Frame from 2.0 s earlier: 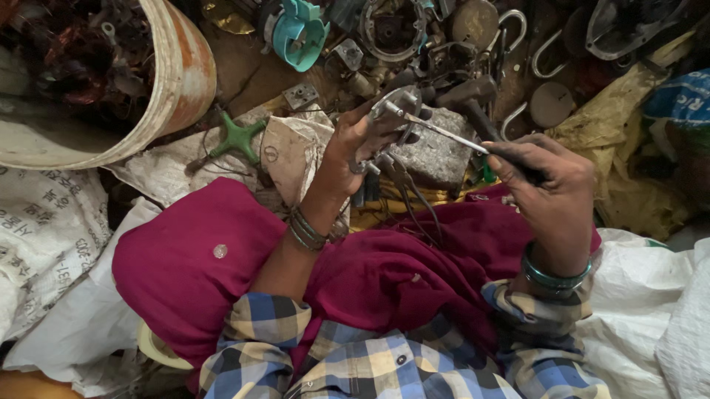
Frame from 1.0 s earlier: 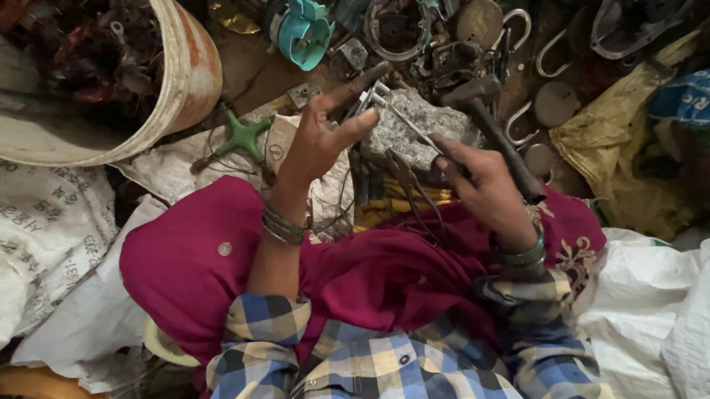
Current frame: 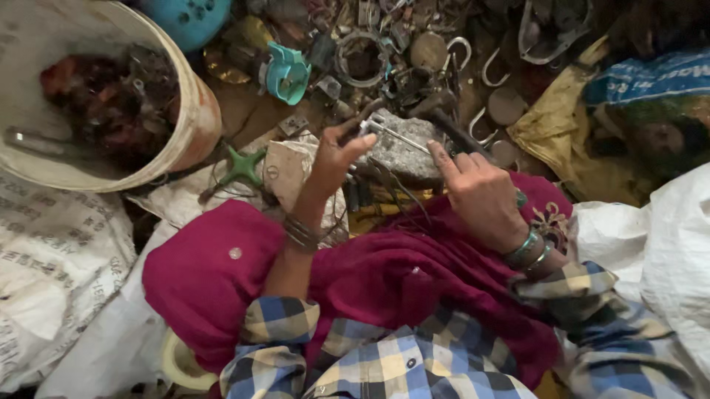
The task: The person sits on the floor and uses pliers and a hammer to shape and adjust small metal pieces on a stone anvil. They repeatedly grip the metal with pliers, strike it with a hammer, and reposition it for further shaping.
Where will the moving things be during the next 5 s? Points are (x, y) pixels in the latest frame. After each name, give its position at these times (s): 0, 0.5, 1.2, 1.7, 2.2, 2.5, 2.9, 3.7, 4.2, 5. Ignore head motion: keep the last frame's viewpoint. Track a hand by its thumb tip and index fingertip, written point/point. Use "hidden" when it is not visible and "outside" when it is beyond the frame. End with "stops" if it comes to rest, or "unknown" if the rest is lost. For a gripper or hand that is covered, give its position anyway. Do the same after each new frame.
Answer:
grey metal ring frame: (364, 131) (415, 181) (419, 190) (416, 168) (356, 140) (367, 132) (379, 133) (372, 138) (390, 142) (388, 142)
screwdriver with dark green handle: (430, 153) (475, 237) (490, 230) (531, 224) hidden hidden hidden hidden hidden hidden
dark metal pliers: (394, 188) (394, 188) (394, 188) (394, 188) (394, 188) (394, 188) (394, 188) (412, 190) (416, 200) (422, 195)
left hand: (374, 138)/(377, 136) (416, 205)/(435, 153) (419, 215)/(438, 162) (421, 197)/(432, 151) (332, 117)/(350, 106) (363, 125)/(366, 117) (372, 126)/(373, 117) (345, 115)/(353, 125) (387, 136)/(386, 125) (397, 144)/(399, 128)
right hand: (456, 172)/(435, 140) (446, 203)/(430, 216) (448, 205)/(451, 209) (456, 190)/(455, 181) (516, 74)/(521, 68) (534, 89)/(537, 80) (429, 189)/(435, 178) (415, 215)/(408, 212) (421, 226)/(413, 228) (433, 221)/(422, 221)

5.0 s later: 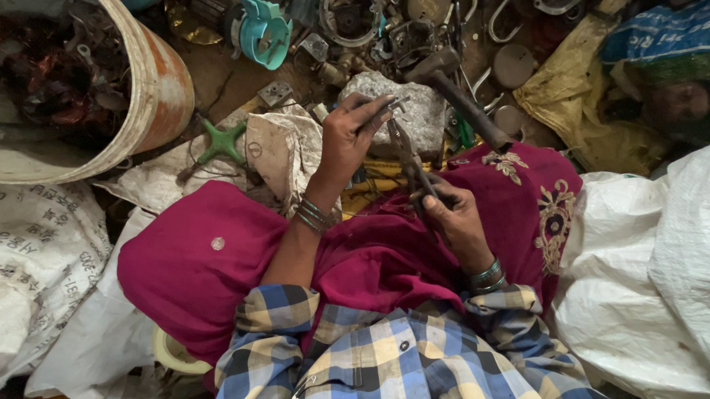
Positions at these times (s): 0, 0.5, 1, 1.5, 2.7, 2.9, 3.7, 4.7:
grey metal ring frame: (379, 113) (388, 126) (396, 131) (394, 127) (386, 115) (391, 116) (397, 125) (395, 125)
left hand: (390, 115)/(392, 96) (398, 123)/(400, 112) (403, 130)/(405, 117) (401, 127)/(401, 114) (389, 113)/(388, 97) (393, 118)/(394, 102) (402, 125)/(403, 112) (399, 124)/(400, 111)
right hand: (427, 201)/(415, 200) (420, 203)/(405, 191) (418, 218)/(414, 206) (422, 209)/(411, 189) (416, 204)/(406, 191) (417, 202)/(404, 189) (425, 201)/(416, 200) (423, 189)/(420, 183)

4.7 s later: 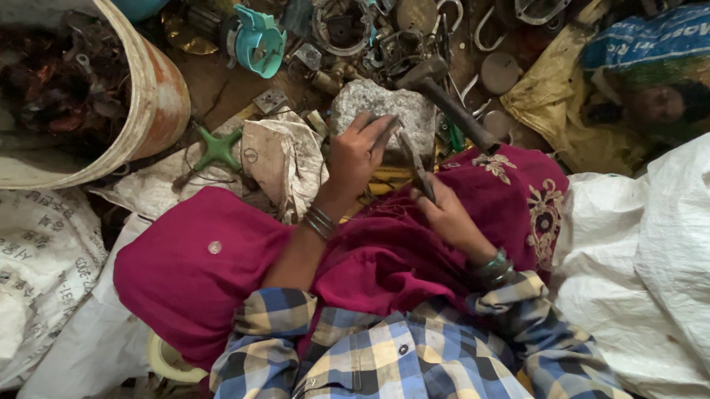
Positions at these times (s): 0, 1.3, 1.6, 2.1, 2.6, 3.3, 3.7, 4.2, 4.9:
grey metal ring frame: (387, 131) (385, 111) (379, 110) (385, 120) (384, 127) (374, 116) (399, 146) (395, 159) (390, 142)
dark metal pliers: (418, 175) (412, 152) (412, 152) (412, 157) (406, 158) (437, 174) (420, 208) (422, 209) (423, 186)
left hand: (391, 129)/(392, 117) (402, 131)/(394, 110) (402, 133)/(394, 112) (419, 165)/(386, 81) (391, 126)/(385, 92) (383, 126)/(391, 117) (394, 157)/(410, 140) (395, 177)/(420, 150) (401, 151)/(401, 147)
right hand: (416, 192)/(414, 186) (407, 166)/(398, 150) (408, 165)/(401, 153) (405, 183)/(400, 170) (398, 173)/(401, 157) (430, 190)/(419, 182) (422, 224)/(404, 226) (423, 233)/(410, 232) (423, 206)/(425, 199)

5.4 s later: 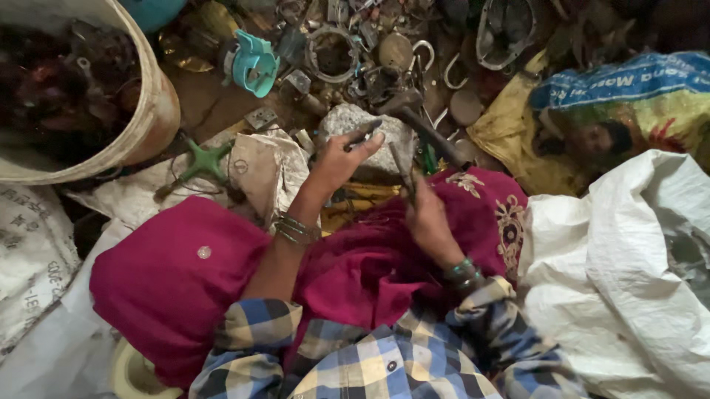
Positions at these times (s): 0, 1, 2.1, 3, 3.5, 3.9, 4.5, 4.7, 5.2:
grey metal ring frame: (364, 135) (395, 158) (375, 139) (385, 159) (383, 168) (369, 145) (348, 127) (353, 135) (388, 170)
dark metal pliers: (406, 181) (414, 200) (403, 187) (412, 208) (412, 212) (407, 180) (375, 185) hidden hidden
left hand: (381, 137)/(379, 127) (410, 184)/(406, 132) (378, 132)/(389, 132) (391, 167)/(400, 166) (395, 179)/(402, 170) (383, 150)/(380, 158) (317, 97)/(346, 98) (331, 106)/(356, 107) (389, 161)/(392, 154)
right hand: (407, 190)/(406, 171) (404, 204)/(396, 204) (399, 200)/(387, 196) (412, 225)/(401, 228) (408, 230)/(412, 239) (415, 195)/(416, 184) (373, 193)/(383, 190) (380, 196)/(388, 177) (400, 180)/(405, 164)

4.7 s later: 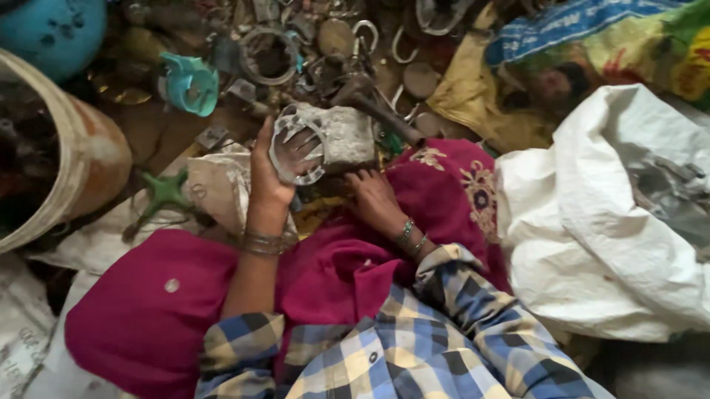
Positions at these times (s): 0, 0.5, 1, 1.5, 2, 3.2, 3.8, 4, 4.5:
grey metal ring frame: (297, 145) (342, 172) (350, 180) (358, 185) (340, 179) (303, 131) (315, 129) (316, 130) (312, 140)
left hand: (266, 122)/(295, 115) (341, 162)/(344, 154) (347, 178)/(346, 163) (358, 204)/(352, 187) (359, 206)/(351, 194) (315, 130)/(319, 135) (312, 124)/(314, 135) (308, 123)/(304, 128) (293, 128)/(298, 128)
right hand: (346, 197)/(349, 176) (357, 178)/(357, 161) (361, 175)/(360, 165) (369, 179)/(367, 170) (369, 185)/(360, 190) (452, 145)/(460, 134) (422, 115)/(425, 117) (418, 119)/(421, 121) (420, 113)/(423, 104)

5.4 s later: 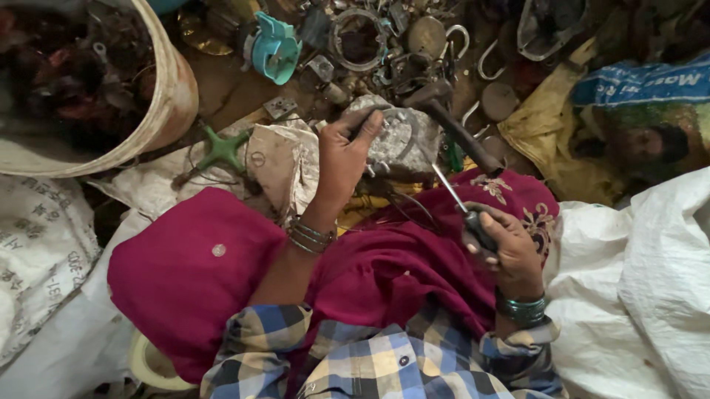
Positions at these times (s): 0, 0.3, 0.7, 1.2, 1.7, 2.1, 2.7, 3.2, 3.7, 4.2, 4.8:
grey metal ring frame: (390, 140) (391, 140) (390, 141) (384, 136) (381, 139) (380, 141) (381, 143) (383, 146) (388, 159) (388, 160) (388, 146)
screwdriver with dark green handle: (464, 208) (448, 206) (447, 206) (439, 211) (441, 211) (447, 209) (436, 222) (435, 219) (446, 219) stops
left hand: (380, 116)/(383, 110) (383, 120)/(388, 112) (387, 122)/(390, 114) (390, 128)/(387, 115) (390, 134)/(384, 122) (390, 136)/(384, 123) (392, 141)/(388, 133) (392, 142)/(388, 133) (385, 129)/(387, 125) (390, 135)/(391, 130) (394, 136)/(390, 130)
right hand: (486, 214)/(466, 208) (466, 214)/(447, 205) (466, 213)/(448, 203) (456, 223)/(438, 212) (454, 227)/(442, 211) (451, 225)/(450, 203) (453, 235)/(438, 221) (437, 235)/(437, 211) (454, 235)/(450, 215) stops

